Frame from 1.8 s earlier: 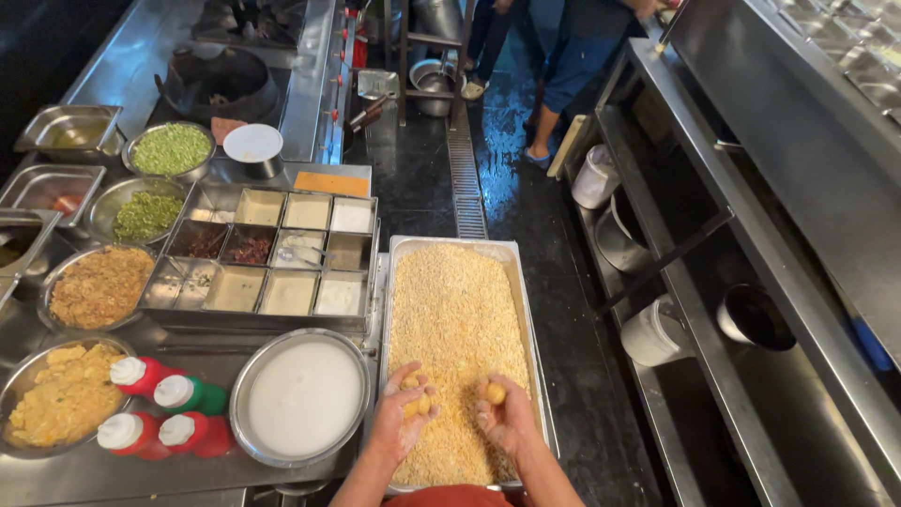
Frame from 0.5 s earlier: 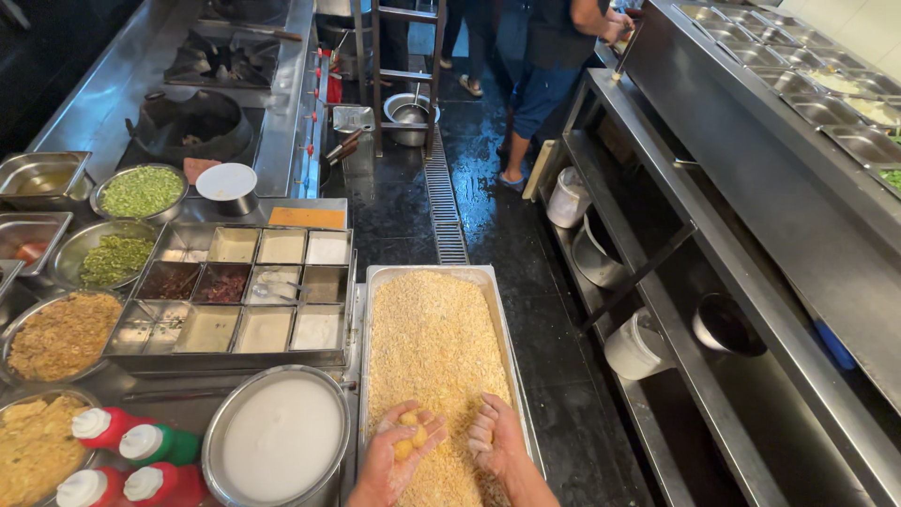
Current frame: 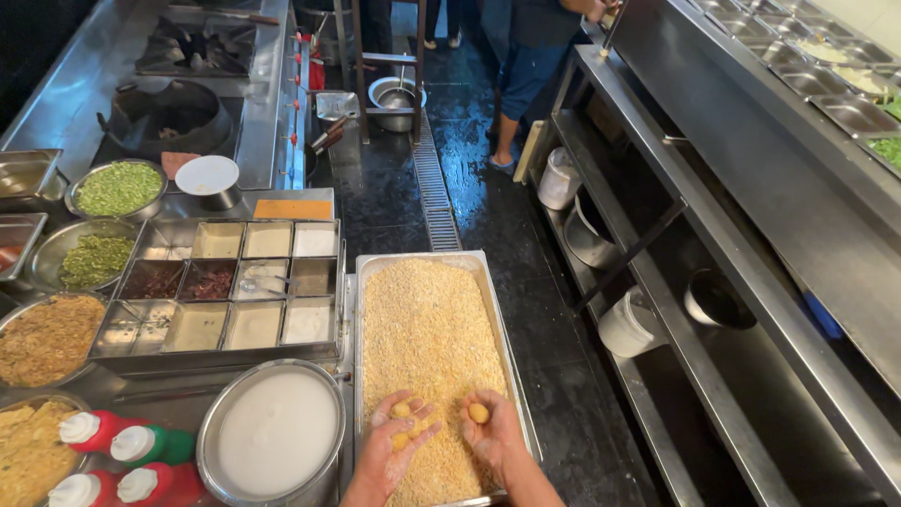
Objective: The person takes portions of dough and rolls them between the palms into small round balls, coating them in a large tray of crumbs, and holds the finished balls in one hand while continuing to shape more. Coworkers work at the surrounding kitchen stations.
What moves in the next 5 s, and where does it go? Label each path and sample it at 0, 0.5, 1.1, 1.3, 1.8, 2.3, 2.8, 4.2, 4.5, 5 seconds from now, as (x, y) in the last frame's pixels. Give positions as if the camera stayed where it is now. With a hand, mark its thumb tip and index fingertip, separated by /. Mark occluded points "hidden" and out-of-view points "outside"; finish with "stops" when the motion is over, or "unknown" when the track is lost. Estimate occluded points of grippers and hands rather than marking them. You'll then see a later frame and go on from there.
bunch of crumb-coated dough balls: (407, 427) (402, 426) (400, 424) (403, 423) (399, 424) (405, 428) (416, 430) (373, 428) (384, 423) (389, 420)
small yellow dough ball: (479, 413) (478, 405) (481, 404) hidden hidden hidden (419, 416) hidden hidden hidden
small yellow dough ball: hidden hidden hidden hidden hidden hidden hidden hidden (456, 395) (473, 403)
left hand: (411, 422)/(410, 391) (408, 421)/(404, 392) (406, 418)/(403, 386) (409, 420)/(407, 389) (396, 416)/(403, 387) (394, 402)/(409, 390) (394, 391)/(432, 396) (352, 403)/(381, 384) (365, 396)/(394, 380) (371, 393)/(400, 378)
right hand: (480, 388)/(475, 398) (475, 388)/(466, 395) (478, 379)/(469, 389) (485, 379)/(477, 385) (485, 376)/(492, 397) (476, 377)/(475, 400) (457, 391)/(445, 390) (463, 371)/(466, 402) (454, 383)/(455, 371) (472, 382)/(480, 405)

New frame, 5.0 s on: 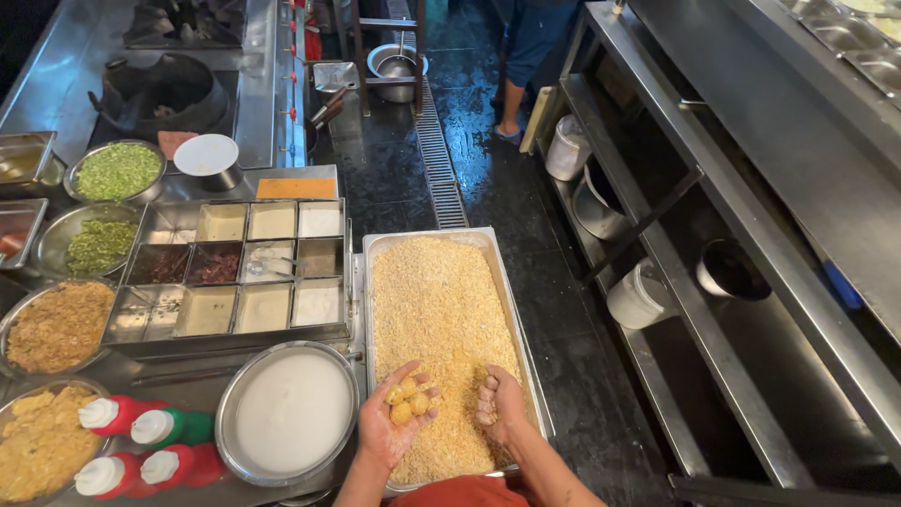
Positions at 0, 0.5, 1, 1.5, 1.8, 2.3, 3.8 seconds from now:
right hand: (488, 362)/(497, 384) (472, 388)/(480, 370) (483, 360)/(487, 380) (483, 367)/(476, 368) (488, 376)/(480, 373) (484, 376)/(475, 377) (496, 359)/(502, 379)

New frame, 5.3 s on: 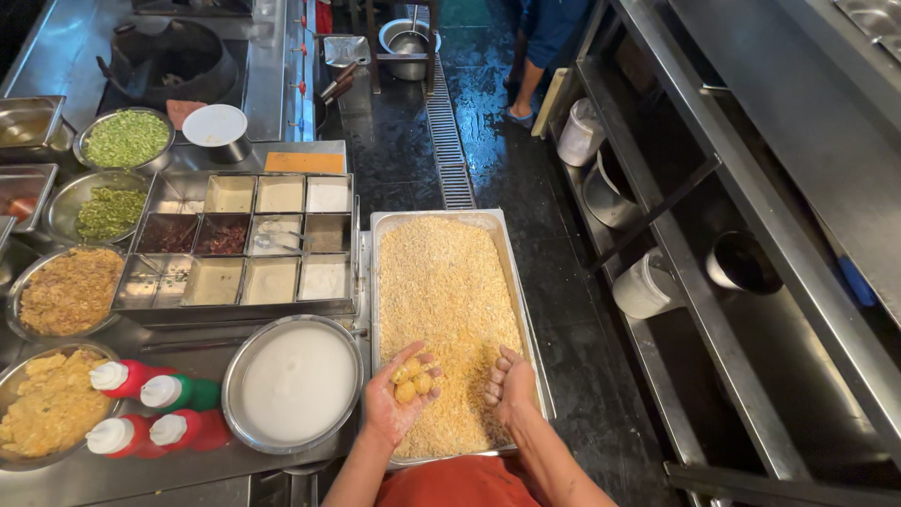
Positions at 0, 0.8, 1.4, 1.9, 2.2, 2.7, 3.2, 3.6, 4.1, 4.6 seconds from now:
small yellow dough ball: hidden (480, 370) (477, 368) (494, 368) (504, 367) (497, 356) (484, 361) hidden hidden hidden
right hand: (505, 347)/(513, 370) (488, 354)/(478, 360) (484, 355)/(477, 358) (497, 338)/(504, 359) (506, 349)/(499, 356) (500, 340)/(490, 345) (488, 347)/(481, 353) (506, 343)/(498, 354) (506, 330)/(515, 353) (501, 345)/(492, 352)

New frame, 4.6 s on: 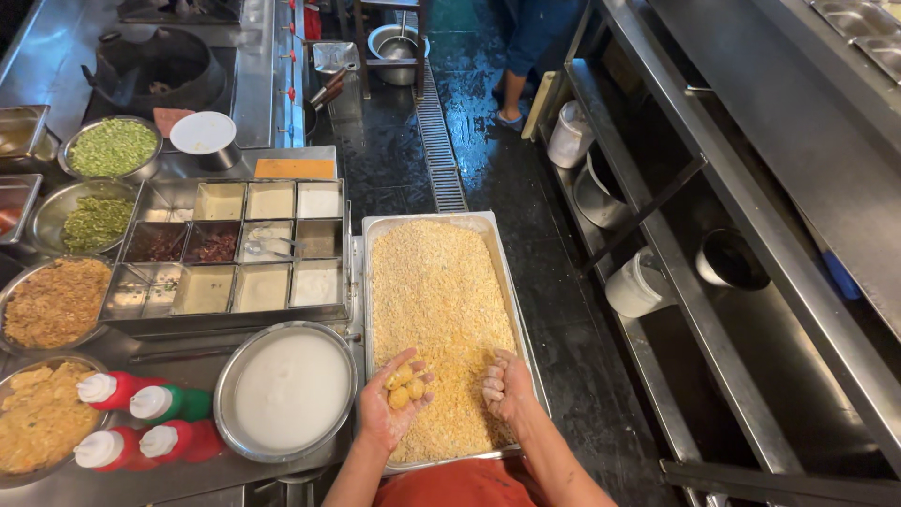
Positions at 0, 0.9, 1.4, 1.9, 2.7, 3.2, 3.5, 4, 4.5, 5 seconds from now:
small yellow dough ball: hidden (491, 365) (486, 361) (487, 362) hidden hidden (480, 354) (415, 363) (407, 361) (407, 359)
left hand: (388, 363)/(413, 349) (385, 359)/(414, 347) (388, 362)/(414, 349) (388, 361)/(414, 348) (388, 361)/(415, 348) (385, 363)/(413, 349) (386, 362)/(415, 350) (400, 352)/(412, 331) (399, 368)/(410, 342) (398, 364)/(408, 338)
right hand: (495, 347)/(487, 355) (491, 347)/(485, 359) (485, 342)/(479, 354) (485, 345)/(478, 352) (490, 342)/(477, 351) (480, 337)/(480, 354) (482, 335)/(469, 349) (428, 375)/(430, 339) (432, 413)/(434, 390) (449, 363)/(445, 363)

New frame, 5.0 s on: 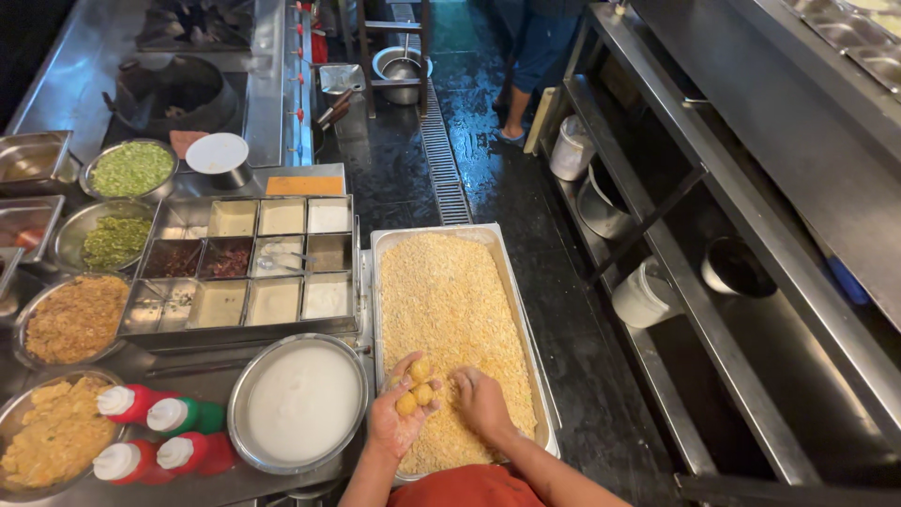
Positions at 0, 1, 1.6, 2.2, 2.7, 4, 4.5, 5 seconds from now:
right hand: (459, 374)/(455, 374) (500, 350)/(507, 370) (509, 351)/(510, 372) (495, 361)/(486, 361) (510, 348)/(504, 366) (497, 365)/(490, 373) (489, 365)/(483, 371) (497, 358)/(506, 379)

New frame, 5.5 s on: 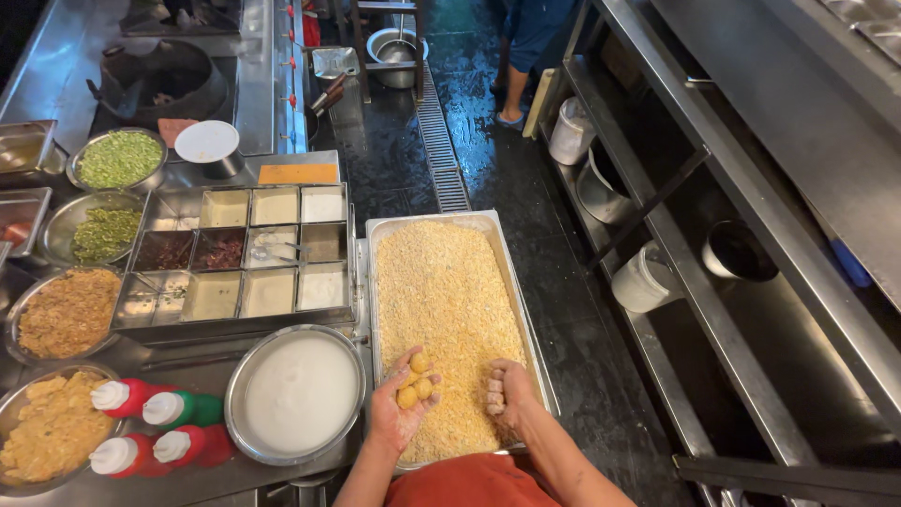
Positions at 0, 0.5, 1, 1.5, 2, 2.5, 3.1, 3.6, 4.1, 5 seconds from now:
right hand: (493, 362)/(499, 376) (499, 359)/(491, 367) (493, 348)/(482, 354) (508, 341)/(517, 368) (510, 353)/(515, 371) (504, 338)/(508, 358) (507, 344)/(511, 363) (498, 348)/(493, 353) stops

